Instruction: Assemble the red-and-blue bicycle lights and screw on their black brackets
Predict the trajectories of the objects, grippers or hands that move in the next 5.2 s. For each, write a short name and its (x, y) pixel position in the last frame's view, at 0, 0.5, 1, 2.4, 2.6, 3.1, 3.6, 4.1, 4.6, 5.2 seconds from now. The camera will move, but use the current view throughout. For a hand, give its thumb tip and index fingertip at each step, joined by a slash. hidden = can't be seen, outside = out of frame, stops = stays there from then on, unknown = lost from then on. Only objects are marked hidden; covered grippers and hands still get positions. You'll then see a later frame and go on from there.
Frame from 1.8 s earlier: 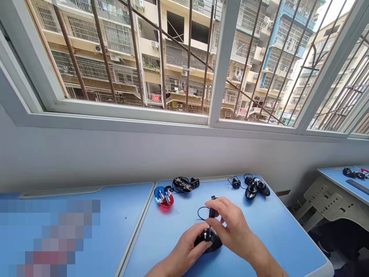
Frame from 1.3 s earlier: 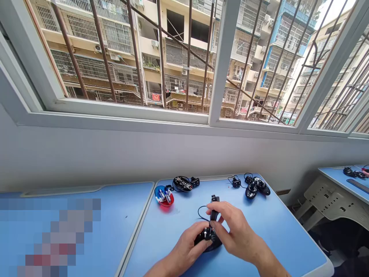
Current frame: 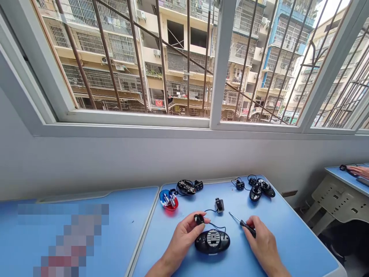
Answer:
black ring bracket: (199, 219) (197, 218) (194, 217) (201, 222) (202, 224) (203, 225) (194, 216) (194, 218) (161, 223) (163, 220)
left hand: (206, 223)/(207, 216) (205, 222)/(205, 214) (203, 221)/(202, 212) (199, 226)/(207, 216) (199, 227)/(208, 215) (200, 228)/(209, 219) (195, 214)/(197, 211) (197, 218)/(197, 215) (162, 228)/(167, 225) (160, 226)/(168, 220)
right hand: (246, 225)/(248, 228) (241, 221)/(238, 217) (207, 217)/(199, 217) (205, 213)/(200, 219) (205, 216)/(200, 220) (202, 221)/(198, 224) (204, 225)/(204, 221) (206, 216)/(205, 224) (206, 221)/(205, 226) (198, 233)/(200, 226)

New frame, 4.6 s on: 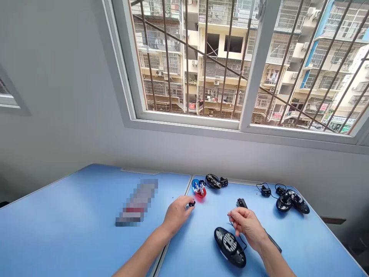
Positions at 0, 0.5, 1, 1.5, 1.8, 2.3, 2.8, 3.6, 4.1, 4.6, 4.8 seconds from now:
black-handled screwdriver: (270, 238) (270, 238) (270, 238) (270, 238) (270, 238) (270, 238) (270, 238) (270, 238) (270, 238) (263, 230) (265, 233)
left hand: (192, 207)/(196, 206) (190, 206)/(196, 203) (189, 206)/(195, 199) (188, 206)/(196, 200) (188, 207)/(196, 199) (189, 204)/(194, 198) (189, 198)/(191, 193) (219, 255)/(232, 243) (217, 249)/(228, 232) (219, 255)/(233, 224) (218, 256)/(239, 228)
right hand: (229, 211)/(227, 217) (222, 220)/(223, 216) (194, 203)/(192, 206) (195, 203)/(193, 206) (195, 203)/(193, 207) (212, 190)/(208, 192) (262, 208)/(258, 206) (240, 214)/(238, 208) (252, 205)/(251, 197) (268, 245)/(267, 240) (279, 247)/(275, 247)

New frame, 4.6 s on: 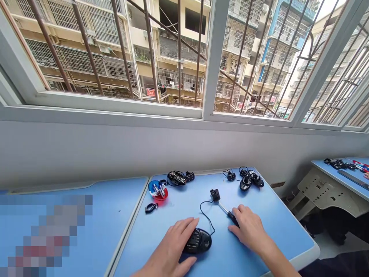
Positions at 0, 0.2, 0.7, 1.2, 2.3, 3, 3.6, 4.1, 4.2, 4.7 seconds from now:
black oval bicycle light with wired switch: (195, 241) (196, 241) (196, 224) (194, 226) stops
black-handled screwdriver: (229, 215) (231, 216) (225, 196) (213, 202) (209, 208) (210, 207) (208, 207) (205, 206) stops
left hand: (186, 258)/(200, 221) (185, 260)/(206, 223) (196, 234)/(205, 209) (190, 237)/(203, 220) (190, 236)/(198, 216) stops
right hand: (234, 226)/(234, 222) (243, 225)/(240, 225) (234, 187)/(234, 183) (219, 194)/(219, 190) (212, 210)/(208, 203) (212, 205)/(209, 198) (210, 208)/(204, 200) stops

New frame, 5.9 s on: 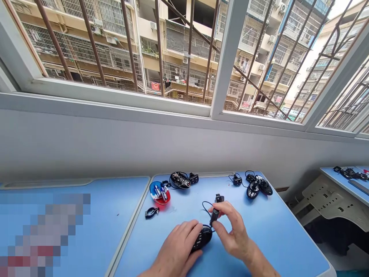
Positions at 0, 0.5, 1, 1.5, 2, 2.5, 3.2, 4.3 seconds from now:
right hand: (217, 222)/(214, 208) (217, 226)/(213, 213) (216, 225)/(215, 214) (218, 225)/(214, 214) (216, 229)/(212, 219) (219, 225)/(214, 211) stops

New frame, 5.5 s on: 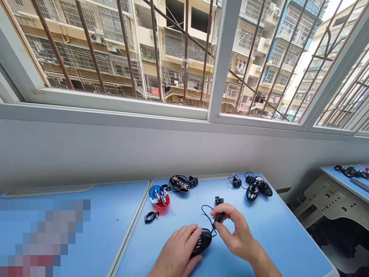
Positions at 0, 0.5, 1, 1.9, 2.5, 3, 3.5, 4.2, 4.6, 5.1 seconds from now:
right hand: (218, 224)/(214, 214) (218, 228)/(214, 218) (218, 227)/(214, 217) (218, 224)/(215, 216) (219, 224)/(215, 214) (218, 225)/(214, 215) (217, 226)/(214, 216) (217, 227)/(213, 216) (219, 224)/(214, 211) (220, 220)/(218, 206)

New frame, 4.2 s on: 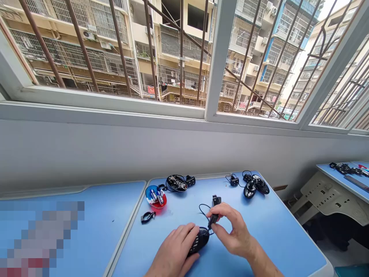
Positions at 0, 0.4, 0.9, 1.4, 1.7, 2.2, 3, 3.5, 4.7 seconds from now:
black oval bicycle light with wired switch: (196, 242) (196, 241) (195, 241) (192, 237) (188, 235) (189, 238) (186, 232) (186, 231) (181, 222)
black-handled screwdriver: (212, 220) (214, 219) (215, 215) (218, 213) (217, 213) (214, 213) (213, 213) (218, 208) (198, 236)
left hand: (194, 247)/(202, 230) (193, 248)/(202, 230) (192, 247)/(200, 228) (186, 246)/(195, 227) (184, 246)/(193, 226) (182, 251)/(193, 222) (182, 243)/(192, 217) (186, 243)/(190, 214) (178, 228)/(180, 208)
right hand: (215, 225)/(210, 214) (216, 222)/(211, 210) (217, 218)/(215, 205) (220, 215)/(219, 203) (219, 215)/(219, 203) (216, 215)/(215, 206) (214, 214)/(213, 208) (221, 207)/(223, 201) (201, 237)/(201, 229)

